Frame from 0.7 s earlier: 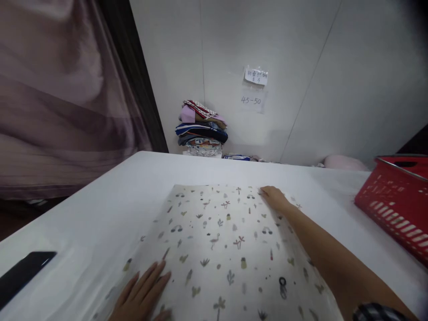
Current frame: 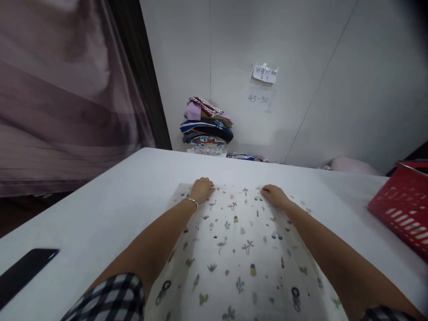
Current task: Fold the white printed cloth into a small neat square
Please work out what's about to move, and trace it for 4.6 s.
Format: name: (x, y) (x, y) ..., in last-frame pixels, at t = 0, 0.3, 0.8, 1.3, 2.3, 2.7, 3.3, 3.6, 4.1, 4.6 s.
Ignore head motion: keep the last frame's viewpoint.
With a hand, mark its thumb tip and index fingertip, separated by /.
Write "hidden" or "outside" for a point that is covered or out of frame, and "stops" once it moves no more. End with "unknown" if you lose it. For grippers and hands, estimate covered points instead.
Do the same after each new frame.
white printed cloth: (233, 243) (233, 240) (233, 236) (235, 233) (236, 230) stops
left hand: (214, 188)/(212, 189) (213, 182)/(212, 184) (212, 180)/(211, 181) (224, 195)/(222, 185) stops
right hand: (263, 192)/(262, 193) (261, 186)/(260, 189) (261, 184)/(261, 186) (241, 196)/(242, 187) (283, 197)/(289, 190) (315, 196)/(312, 193) (300, 195)/(301, 196) (305, 193)/(305, 196) (305, 194)/(305, 196) (302, 193)/(305, 191)

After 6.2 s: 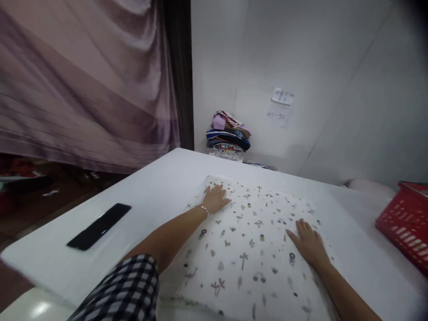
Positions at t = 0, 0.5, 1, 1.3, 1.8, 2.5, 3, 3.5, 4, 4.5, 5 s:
white printed cloth: (251, 223) (255, 226) (256, 234) (256, 241) (255, 245) (257, 250) (255, 252) (255, 255) (255, 250) (255, 254) (256, 254)
left hand: (229, 200)/(225, 192) (203, 223)/(201, 209) (183, 238)/(185, 225) (138, 312)/(146, 283) (147, 293)/(153, 276) (152, 298)/(163, 269) (205, 296)/(206, 292) (207, 311)/(212, 301) (234, 319)/outside outside outside
right hand: (290, 234)/(298, 224) (296, 244)/(301, 232) (323, 282)/(321, 264) outside/(362, 320) outside outside outside/(247, 311) outside/(253, 308) (260, 317)/(253, 302) outside/(251, 309) outside/(253, 304)

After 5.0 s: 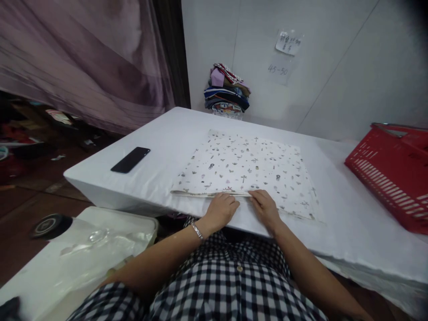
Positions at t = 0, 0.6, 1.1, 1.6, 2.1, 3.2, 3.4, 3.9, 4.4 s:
left hand: (236, 206)/(235, 207) (230, 203)/(231, 205) (236, 204)/(234, 201) (195, 196)/(197, 196) (184, 200)/(187, 200) (176, 196)/(180, 197) (171, 200)/(176, 200) (173, 200)/(178, 199) (172, 199)/(176, 196)
right hand: (252, 198)/(247, 193) (250, 201)/(245, 195) (251, 200)/(246, 195) (251, 201)/(246, 195) (246, 205)/(242, 198) (214, 195)/(210, 192) (213, 198)/(207, 194) (205, 203)/(198, 199) (195, 200)/(191, 198)

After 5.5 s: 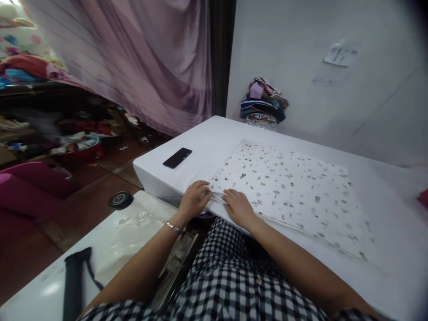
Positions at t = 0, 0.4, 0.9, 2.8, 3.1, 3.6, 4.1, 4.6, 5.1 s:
left hand: (211, 194)/(212, 193) (215, 196)/(216, 195) (228, 160)/(223, 157) (236, 151)/(229, 157) (227, 168)/(222, 163) (228, 170)/(225, 163) (264, 198)/(264, 199) (265, 199)/(263, 200) (266, 203)/(266, 199)
right hand: (226, 205)/(221, 198) (249, 222)/(244, 208) (374, 239)/(365, 236) (359, 206)/(357, 209) (363, 232)/(373, 233) (363, 235)/(370, 227) (291, 212)/(287, 209) (291, 213)/(288, 213) (293, 210)/(289, 212)

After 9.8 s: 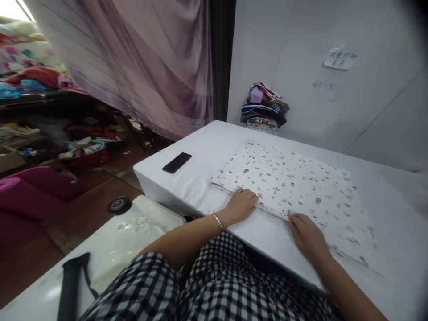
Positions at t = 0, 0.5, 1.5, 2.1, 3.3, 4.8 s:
left hand: (255, 207)/(258, 201) (219, 188)/(220, 179) (210, 182)/(210, 179) (210, 183)/(214, 185) (239, 192)/(237, 180) (279, 224)/(282, 208)
right hand: (291, 223)/(287, 218) (291, 224)/(287, 218) (291, 226)/(285, 221) (295, 229)/(280, 220) (289, 223)/(280, 219) (379, 259)/(384, 270)

